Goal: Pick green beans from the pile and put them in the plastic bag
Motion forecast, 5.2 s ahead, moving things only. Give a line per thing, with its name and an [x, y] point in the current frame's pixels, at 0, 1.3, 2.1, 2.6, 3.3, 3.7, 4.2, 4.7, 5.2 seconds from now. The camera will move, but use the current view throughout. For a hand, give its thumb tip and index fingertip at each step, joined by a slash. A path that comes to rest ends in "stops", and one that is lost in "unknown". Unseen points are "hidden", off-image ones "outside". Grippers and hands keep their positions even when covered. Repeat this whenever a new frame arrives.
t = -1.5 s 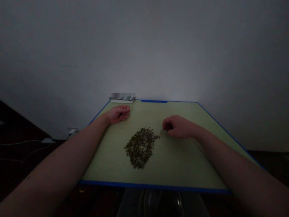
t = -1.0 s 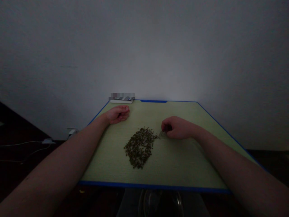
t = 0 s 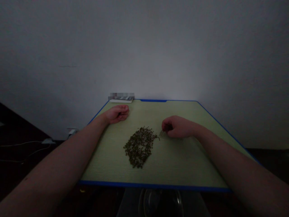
clear plastic triangle ruler: [170, 132] [169, 133] [168, 132] [173, 125] [171, 129] [170, 129] [173, 129] [176, 128] [167, 127]
right hand: [171, 134]/[165, 133] [169, 135]/[165, 133] [166, 132]/[162, 131] [172, 124]/[165, 120] [169, 128]/[161, 126] [170, 130]/[161, 128] [171, 129]/[164, 126] [174, 126]/[167, 123] [166, 124]/[157, 122]

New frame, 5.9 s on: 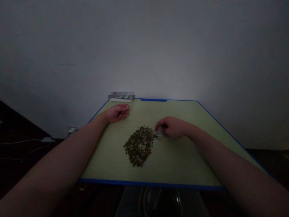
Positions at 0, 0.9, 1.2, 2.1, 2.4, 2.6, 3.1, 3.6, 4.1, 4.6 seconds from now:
clear plastic triangle ruler: [164, 133] [165, 136] [162, 137] [166, 139] [167, 140] [166, 140] [160, 140] [160, 147] [165, 167] [167, 175]
small bunch of green beans: [158, 138] [160, 143] [160, 143] [160, 144] [160, 145] [160, 145] [160, 145] [159, 152] [162, 174] [162, 183]
right hand: [165, 130]/[156, 132] [164, 133]/[155, 134] [162, 133]/[153, 134] [168, 136]/[158, 138] [169, 137]/[159, 139] [168, 137]/[157, 138] [161, 136]/[151, 138] [162, 142]/[151, 145] [167, 161]/[154, 164] [169, 172]/[156, 172]

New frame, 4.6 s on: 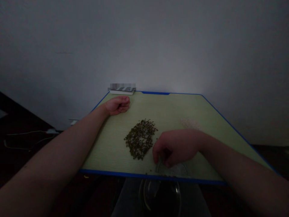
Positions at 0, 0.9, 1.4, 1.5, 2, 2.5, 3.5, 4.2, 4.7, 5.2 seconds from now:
clear plastic triangle ruler: [168, 169] [154, 172] [180, 137] [177, 138] [174, 138] [168, 143] [167, 136] [165, 140] [169, 145] [179, 139]
right hand: [170, 166]/[157, 166] [154, 167]/[141, 173] [180, 133]/[168, 131] [178, 135]/[167, 133] [175, 131]/[166, 129] [167, 136]/[159, 133] [165, 131]/[157, 131] [164, 134]/[154, 135] [167, 140]/[159, 140] [178, 132]/[172, 132]

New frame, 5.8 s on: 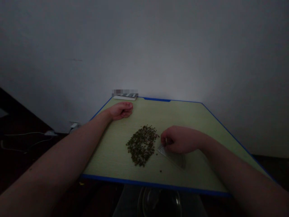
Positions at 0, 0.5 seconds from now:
right hand: [170, 149]/[164, 148] [172, 142]/[167, 142]

